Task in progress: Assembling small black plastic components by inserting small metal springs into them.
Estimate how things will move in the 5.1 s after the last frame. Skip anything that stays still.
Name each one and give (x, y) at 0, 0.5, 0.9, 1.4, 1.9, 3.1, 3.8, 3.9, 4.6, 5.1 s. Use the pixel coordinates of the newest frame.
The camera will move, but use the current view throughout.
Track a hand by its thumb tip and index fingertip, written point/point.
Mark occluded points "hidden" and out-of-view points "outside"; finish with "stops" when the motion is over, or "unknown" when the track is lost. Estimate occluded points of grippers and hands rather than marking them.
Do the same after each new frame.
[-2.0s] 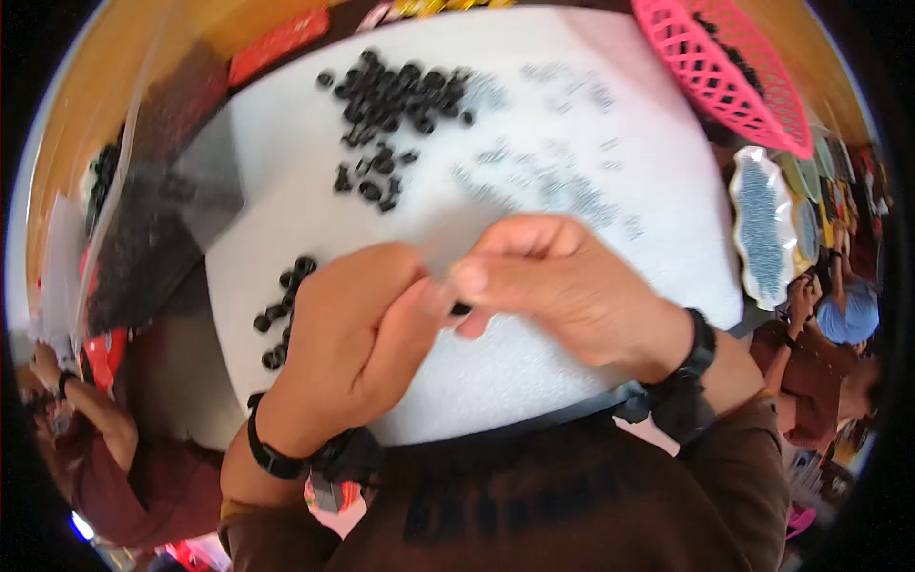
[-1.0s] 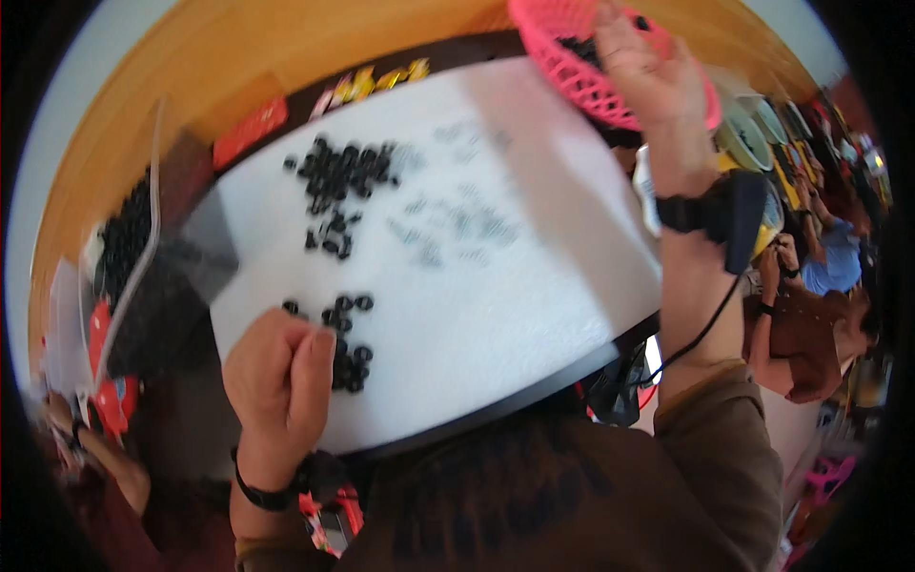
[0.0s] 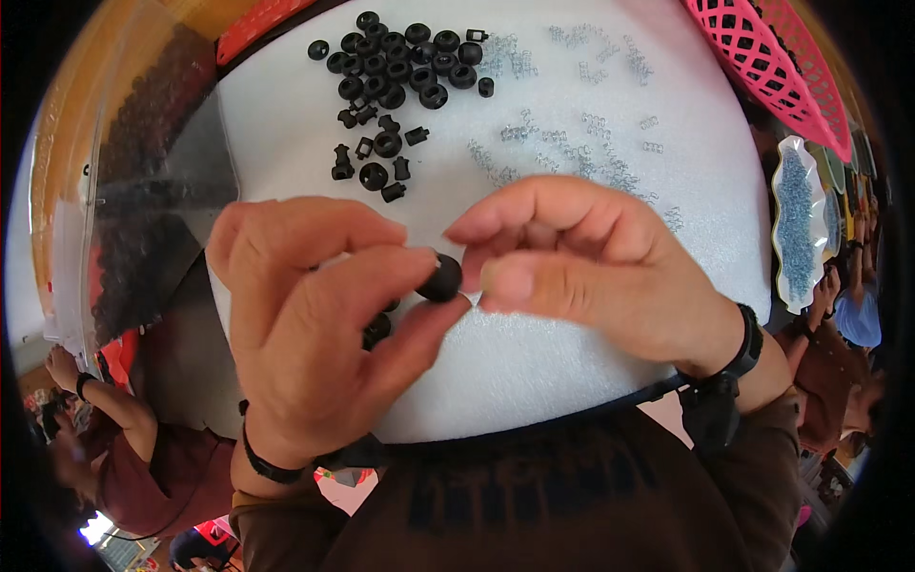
round black cord lock shell: (439, 277) (466, 311) (463, 371) (500, 471) (489, 474) (482, 275) (494, 331) (496, 348) (494, 270) (506, 248)
small metal spring: hidden hidden hidden hidden hidden hidden hidden hidden (484, 263) (497, 241)
small black plastic plunger: (416, 136) (416, 136) (416, 136) (416, 136) (416, 136) (416, 136) (416, 136) (416, 136) (417, 136) (432, 188)
left hand: (416, 300)/(400, 258) (402, 332)/(424, 312) (432, 388)/(461, 404) (447, 278)/(451, 239) (476, 227)/(490, 212) (424, 307)/(434, 287) (453, 349)/(470, 320) (460, 370)/(468, 345) (396, 155)/(397, 139) (420, 215)/(414, 177)
right hand: (511, 276)/(466, 234) (493, 341)/(447, 292) (503, 381)/(444, 357) (532, 486)/(502, 468) (523, 485)/(487, 463) (510, 255)/(478, 262) (521, 323)/(475, 299) (523, 348)/(472, 326) (532, 255)/(476, 256) (553, 232)/(484, 226)

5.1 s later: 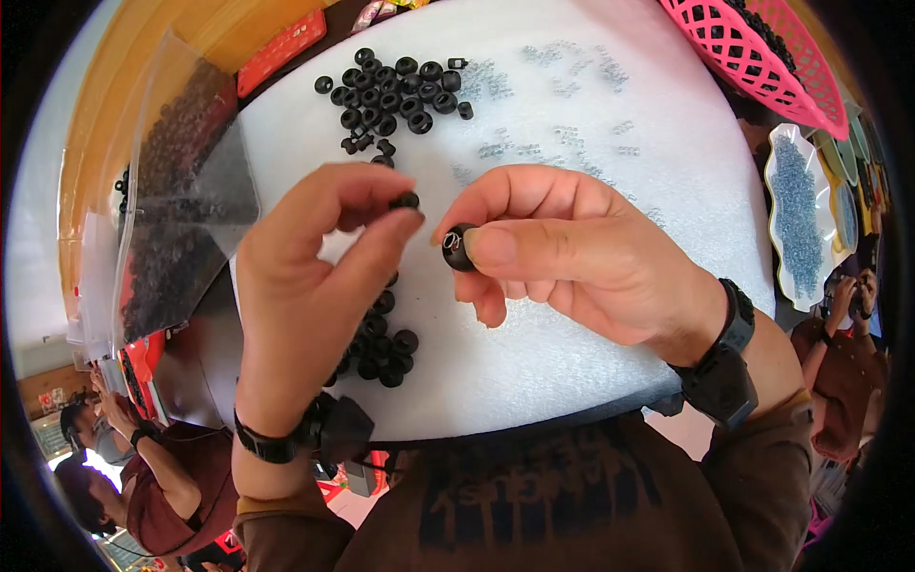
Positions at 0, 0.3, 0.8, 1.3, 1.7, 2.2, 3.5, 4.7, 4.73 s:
round black cord lock shell: (460, 247) (465, 239) (453, 259) (450, 267) (457, 265) (456, 266) (439, 289) (466, 277) (467, 278)
small metal spring: (452, 242) (458, 231) (446, 257) (441, 266) hidden hidden hidden hidden hidden
small black plastic plunger: (406, 202) (418, 242) (430, 261) (439, 266) (447, 263) (446, 269) hidden (455, 252) (456, 252)
left hand: (402, 226)/(396, 193) (401, 265)/(410, 215) (400, 276)/(420, 228) (403, 282)/(426, 235) (412, 282)/(433, 236) (417, 286)/(419, 224) (409, 298)/(416, 241) (445, 285)/(428, 234) (448, 286)/(424, 245)
right hand: (497, 230)/(445, 230) (493, 215)/(450, 221) (472, 249)/(448, 243) (467, 277)/(453, 260) (471, 294)/(458, 262) (472, 289)/(454, 255) (457, 275)/(427, 267) (472, 260)/(439, 255) (472, 261)/(439, 257)

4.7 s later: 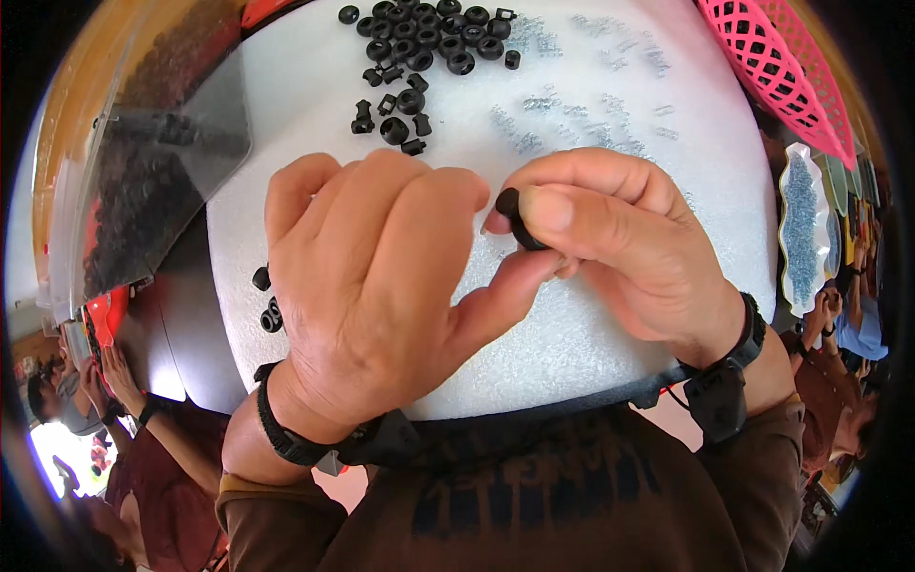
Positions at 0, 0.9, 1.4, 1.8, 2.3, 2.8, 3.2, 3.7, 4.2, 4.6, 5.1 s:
round black cord lock shell: (528, 229) (515, 277) (513, 286) (515, 260) (512, 270) (526, 272) (538, 270) (544, 256) (537, 272) (573, 257) (543, 274)
small black plastic plunger: (508, 202) hidden hidden (499, 244) (500, 251) hidden hidden hidden hidden hidden (529, 259)
left hand: (489, 241)/(485, 183) (513, 289)/(440, 276) (510, 288)/(455, 278) (513, 284)/(453, 263) (500, 296)/(453, 259) (495, 287)/(456, 275) (504, 272)/(463, 271) (529, 273)/(478, 275) (526, 282)/(489, 275) (530, 268)/(492, 269) (508, 286)/(449, 293)
right hand: (549, 207)/(496, 202) (526, 247)/(506, 289) (522, 249)/(506, 300) (550, 215)/(501, 276) (532, 262)/(514, 301) (530, 269)/(506, 272) (550, 242)/(525, 234) (547, 221)/(511, 259) (549, 240)/(509, 261) (575, 215)/(530, 242) (543, 238)/(501, 267)

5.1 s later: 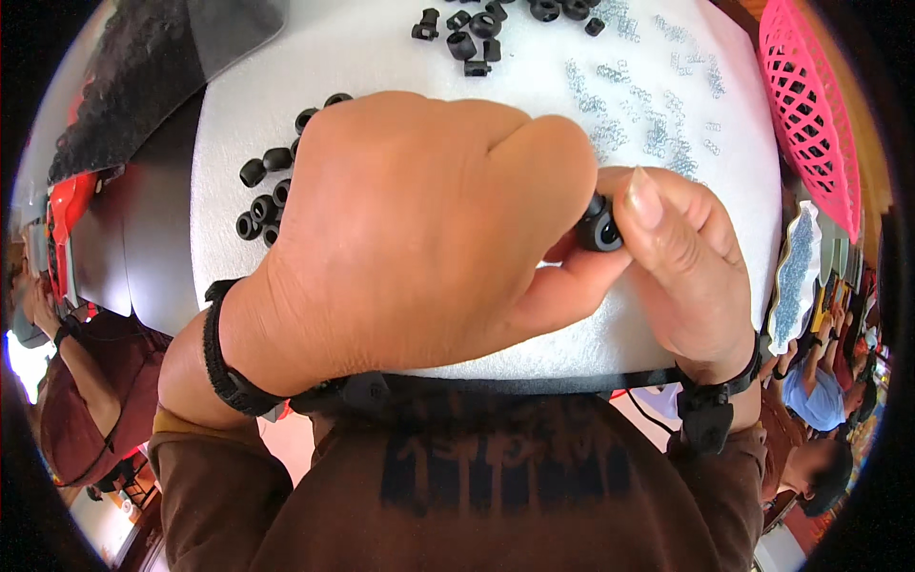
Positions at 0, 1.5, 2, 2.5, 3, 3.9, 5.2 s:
round black cord lock shell: (602, 227) (604, 219) (610, 220) (578, 231) (591, 232) (617, 210) (608, 257)
small black plastic plunger: (590, 207) (588, 200) hidden hidden hidden (590, 200) (590, 239)
left hand: (548, 235)/(501, 220) (505, 228)/(497, 208) (516, 243)/(516, 210) (536, 252)/(494, 221) (525, 237)/(517, 226) (588, 250)/(522, 206) (570, 248)/(529, 236)
right hand: (625, 185)/(545, 213) (641, 170)/(556, 226) (665, 202)/(574, 216) (622, 193)/(556, 253) (629, 186)/(572, 258) (656, 135)/(574, 243) (707, 189)/(591, 285)

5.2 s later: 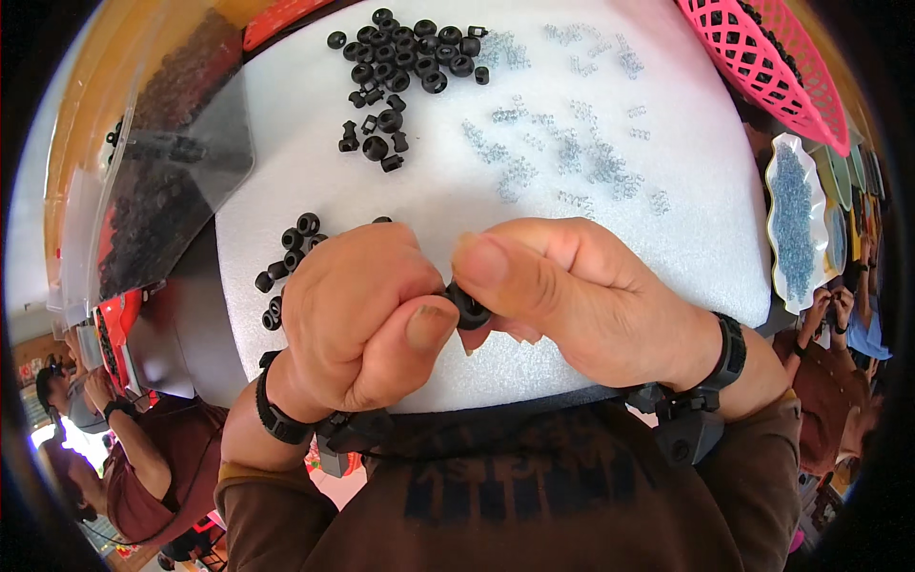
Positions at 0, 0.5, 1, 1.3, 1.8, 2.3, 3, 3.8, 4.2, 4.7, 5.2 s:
round black cord lock shell: (470, 305) (459, 311) (454, 300) (470, 315) (605, 531) hidden hidden hidden (567, 125) (584, 135) (555, 137)
small metal spring: hidden hidden hidden hidden hidden hidden hidden hidden (569, 115) (585, 124) hidden
small black plastic plunger: (449, 296) (433, 310) (437, 305) (446, 320) hidden hidden hidden hidden hidden hidden hidden
left hand: (453, 302)/(426, 300) (446, 309)/(418, 309) (478, 309)/(421, 306) (496, 354)/(418, 317) (434, 297)/(387, 302) (469, 318)/(409, 304) (474, 323)/(421, 307) (475, 452)/(478, 460) (268, 167)/(296, 144) (341, 180)/(354, 156) (448, 241)/(446, 216)
right hand: (489, 238)/(459, 330) (477, 255)/(474, 344) (476, 245)/(476, 344) (471, 269)/(481, 357) (652, 549)/(551, 504) outside (558, 557)/(564, 571) (655, 510)/(519, 493) (602, 91)/(531, 184) (630, 93)/(533, 146) (612, 110)/(507, 142)

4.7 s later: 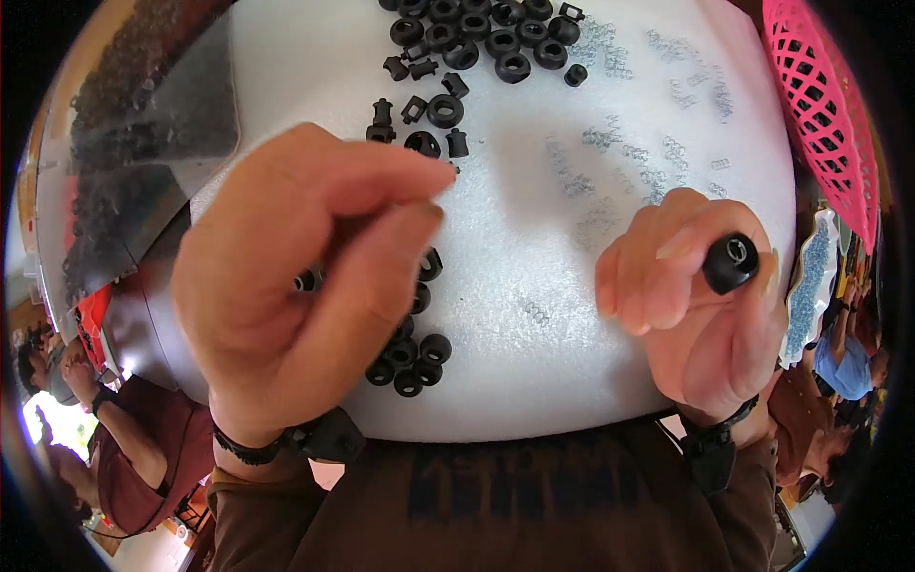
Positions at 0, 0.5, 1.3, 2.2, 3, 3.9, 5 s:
round black cord lock shell: (731, 263) (698, 246) (682, 367) (687, 355) (701, 340) (661, 386) (680, 372)
left hand: (394, 220)/(417, 185) (516, 298)/(524, 274) (362, 491)/(352, 477) (309, 457)/(304, 438) (260, 419)/(264, 397) (221, 302)/(232, 278) (248, 344)/(258, 304)
right hand: (787, 239)/(670, 243) (767, 252)/(639, 224) (713, 371)/(657, 368) (715, 376)/(654, 335) (723, 351)/(665, 324) (688, 386)/(632, 381) (710, 369)/(643, 366)

